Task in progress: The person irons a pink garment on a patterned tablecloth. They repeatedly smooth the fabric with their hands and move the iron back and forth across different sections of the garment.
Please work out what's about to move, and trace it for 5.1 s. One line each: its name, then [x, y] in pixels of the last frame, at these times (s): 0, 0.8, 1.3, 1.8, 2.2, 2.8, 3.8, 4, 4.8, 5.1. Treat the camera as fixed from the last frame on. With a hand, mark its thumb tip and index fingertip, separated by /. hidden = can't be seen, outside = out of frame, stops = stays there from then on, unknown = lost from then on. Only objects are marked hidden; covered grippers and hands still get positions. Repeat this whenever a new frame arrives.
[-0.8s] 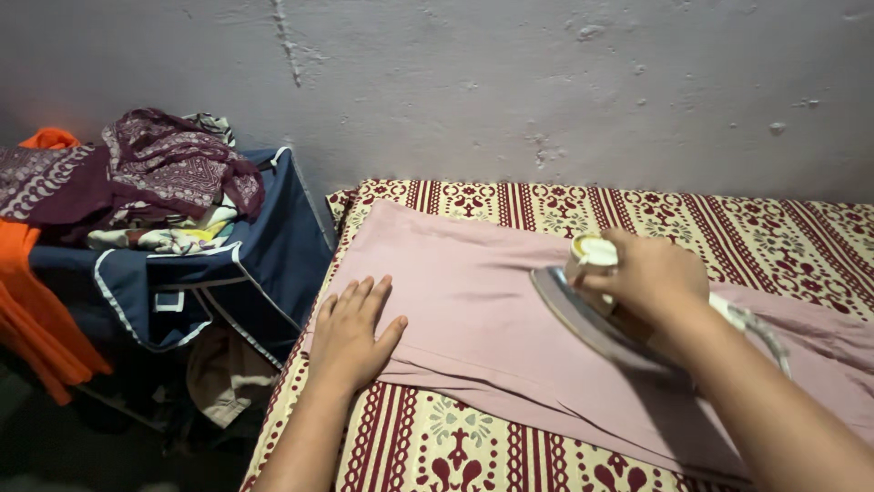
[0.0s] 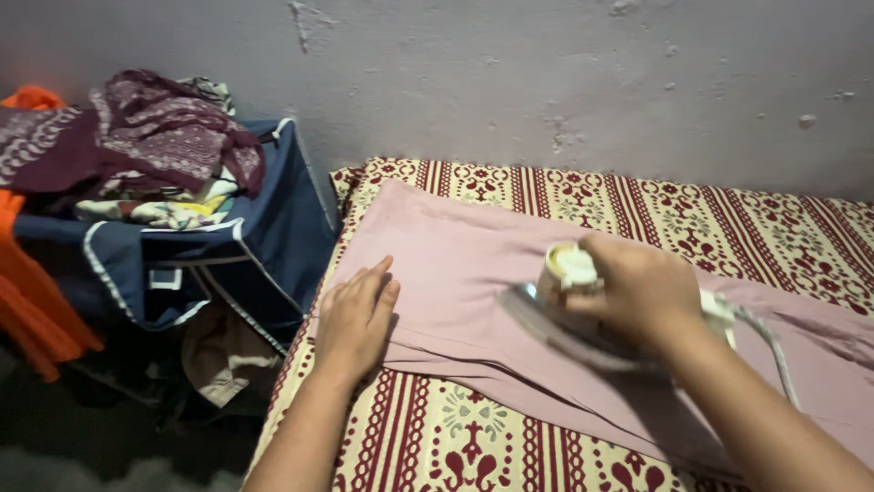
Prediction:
white electric clothes iron: [606, 321] [559, 292] [522, 268] [447, 222] [446, 232] [439, 205] [563, 246] [570, 274] [661, 284] [662, 327]
left hand: [394, 288]/[387, 261] [378, 266]/[364, 242] [348, 249]/[350, 230] [376, 257]/[355, 233] [323, 249]/[319, 233] [306, 251]/[315, 233] [351, 267]/[340, 231] [370, 270]/[351, 236] [497, 283]/[459, 241] [496, 285]/[458, 241]
right hand: [558, 301]/[584, 260] [506, 265]/[554, 244] [485, 243]/[509, 207] [399, 200]/[440, 170] [400, 212]/[425, 174] [391, 181]/[431, 153] [516, 207]/[562, 180] [528, 236]/[562, 196] [617, 246]/[661, 217] [631, 296]/[650, 253]

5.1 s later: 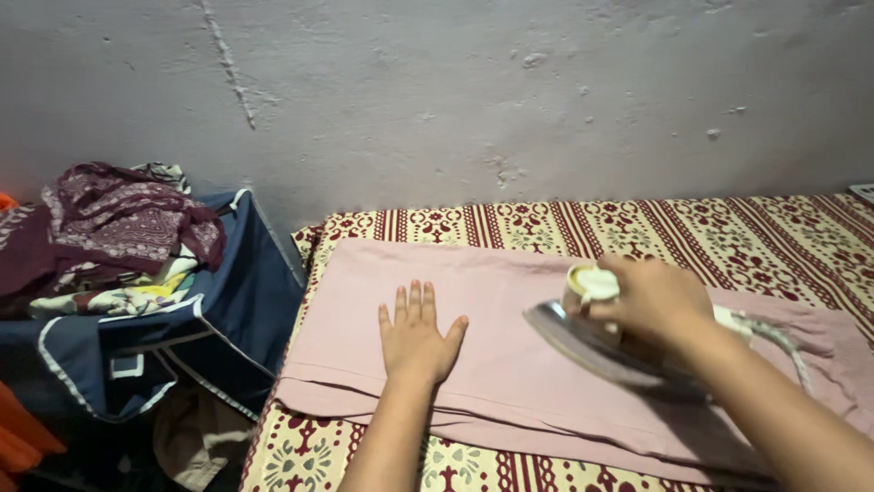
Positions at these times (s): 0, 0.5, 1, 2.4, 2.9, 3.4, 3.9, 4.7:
white electric clothes iron: [619, 339] [619, 364] [614, 359] [682, 330] [585, 395] [547, 277] [649, 298] [618, 338]
left hand: [464, 320]/[423, 283] [461, 315]/[424, 281] [452, 321]/[436, 287] [462, 328]/[440, 295] [432, 308]/[434, 290] [455, 321]/[428, 293] [459, 319]/[431, 290] [462, 324]/[432, 289]
right hand: [586, 314]/[597, 271] [578, 343]/[603, 307] [579, 335]/[580, 279] [629, 291]/[675, 267] [543, 379]/[570, 334] [508, 249]/[539, 224] [606, 258]/[648, 237] [576, 308]/[608, 280]

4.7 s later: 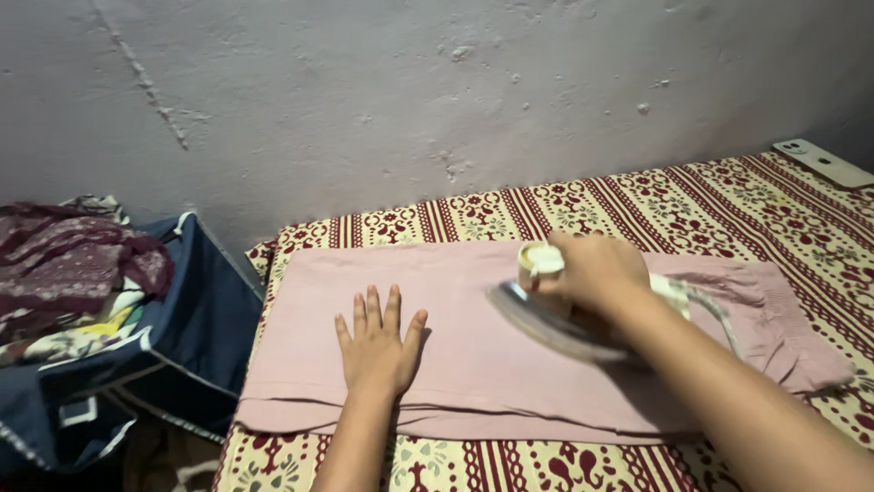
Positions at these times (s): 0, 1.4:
white electric clothes iron: [571, 310] [759, 288]
left hand: [423, 318]/[390, 287] [591, 321]/[561, 276]
right hand: [528, 287]/[556, 256] [710, 243]/[769, 234]

